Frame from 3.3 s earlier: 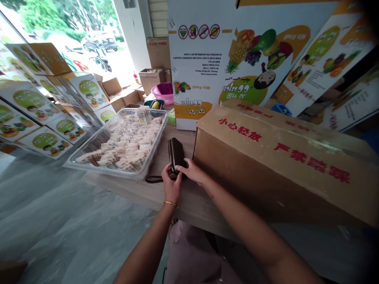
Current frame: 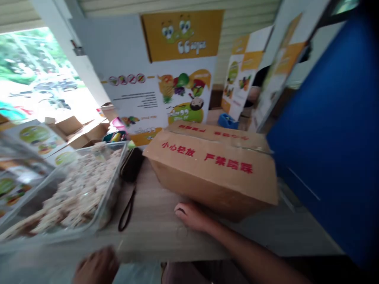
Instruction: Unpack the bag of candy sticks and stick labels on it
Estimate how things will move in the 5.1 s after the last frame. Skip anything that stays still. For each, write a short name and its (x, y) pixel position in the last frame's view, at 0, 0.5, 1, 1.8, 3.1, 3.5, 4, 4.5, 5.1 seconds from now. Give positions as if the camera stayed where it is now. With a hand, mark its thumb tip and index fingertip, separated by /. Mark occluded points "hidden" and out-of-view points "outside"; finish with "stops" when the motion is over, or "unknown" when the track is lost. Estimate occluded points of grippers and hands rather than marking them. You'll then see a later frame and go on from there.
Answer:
brown cardboard box with red lettering: (210, 170) (210, 170) (205, 167) (208, 168) (215, 182) (200, 184) (200, 188) (201, 187) (203, 183)
clear plastic bag of candy sticks: hidden hidden hidden hidden (221, 183) (221, 183) (207, 173) (199, 168) (212, 150)
right hand: (178, 212)/(175, 215) (175, 237)/(173, 228) (241, 155)/(248, 150) (264, 151)/(258, 147) (303, 277)/(278, 260) (256, 282)/(252, 278) (188, 208)/(175, 203) (193, 151)/(189, 154) (233, 148)/(227, 136)

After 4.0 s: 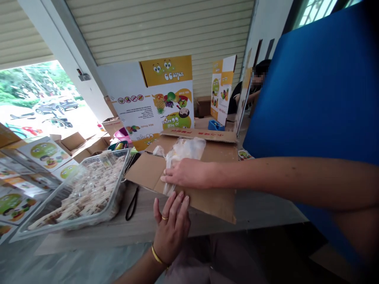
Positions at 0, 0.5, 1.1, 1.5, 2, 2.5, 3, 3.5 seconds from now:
brown cardboard box with red lettering: (187, 174) (187, 174) (189, 172) (190, 168) (191, 168) (189, 167) (190, 170) (190, 165)
clear plastic bag of candy sticks: (184, 155) (179, 153) (187, 142) stops
left hand: (185, 213)/(189, 199) (184, 207)/(190, 201) (185, 187)/(185, 188) (183, 187)/(190, 175) (182, 185)/(189, 176) (185, 186)/(190, 178) (183, 187)/(191, 176) (183, 186)/(190, 174)
right hand: (174, 179)/(166, 179) (175, 143)/(174, 147) (209, 143)/(204, 136) (212, 111)/(217, 108) (210, 110)/(208, 106) (195, 110)/(197, 117) (192, 110)/(193, 116) (154, 20)/outside

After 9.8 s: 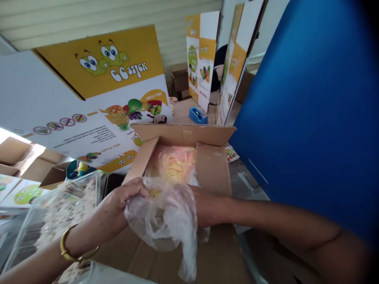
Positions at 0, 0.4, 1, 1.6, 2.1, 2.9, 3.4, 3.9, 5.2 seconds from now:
clear plastic bag of candy sticks: (171, 189) (168, 174) (175, 165) (180, 170) (181, 169) (175, 166) (174, 166) (175, 170) (175, 172)
left hand: (149, 202)/(147, 206) (141, 201)/(146, 174) (185, 185)/(167, 162) (168, 190)/(174, 180) (174, 174)/(175, 172) (170, 174)/(164, 167) (191, 186)/(169, 171) (179, 174)/(175, 171) (184, 174)/(174, 166)
right hand: (166, 218)/(165, 214) (153, 195)/(149, 194) (172, 176)/(163, 169) (172, 153)/(174, 151) (176, 161)/(172, 163) (166, 170)/(163, 162) unknown

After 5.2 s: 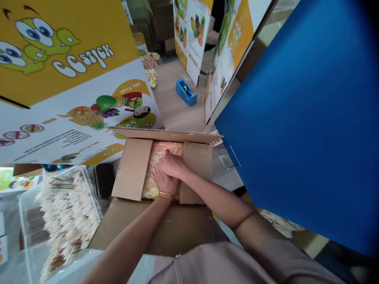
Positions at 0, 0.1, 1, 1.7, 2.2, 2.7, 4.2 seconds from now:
left hand: (173, 170)/(164, 162) (172, 169)/(166, 163) (174, 166)/(170, 161) (175, 160)/(169, 163) (174, 159)/(168, 163) (170, 161)/(164, 164) (170, 160)/(164, 166)
right hand: (159, 162)/(163, 156) (160, 160)/(163, 155) (171, 162)/(171, 162) (172, 188)/(173, 185) (234, 167)/(226, 164) (212, 137)/(215, 135) (210, 137)/(213, 138)

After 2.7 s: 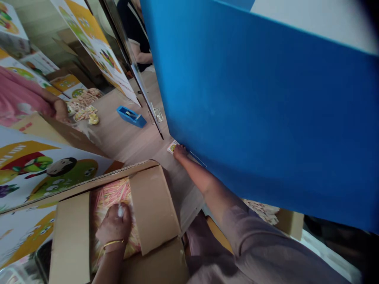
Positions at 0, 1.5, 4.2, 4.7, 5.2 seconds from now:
clear plastic bag of candy sticks: (114, 215) (113, 213) (134, 205) (119, 212) (117, 214)
stack of colorful printed labels: (173, 148) (174, 151) hidden hidden (204, 180)
left hand: (124, 205)/(120, 209) (122, 205)/(119, 213) (136, 198)/(134, 198) (125, 203)/(123, 206) (124, 203)/(123, 209)

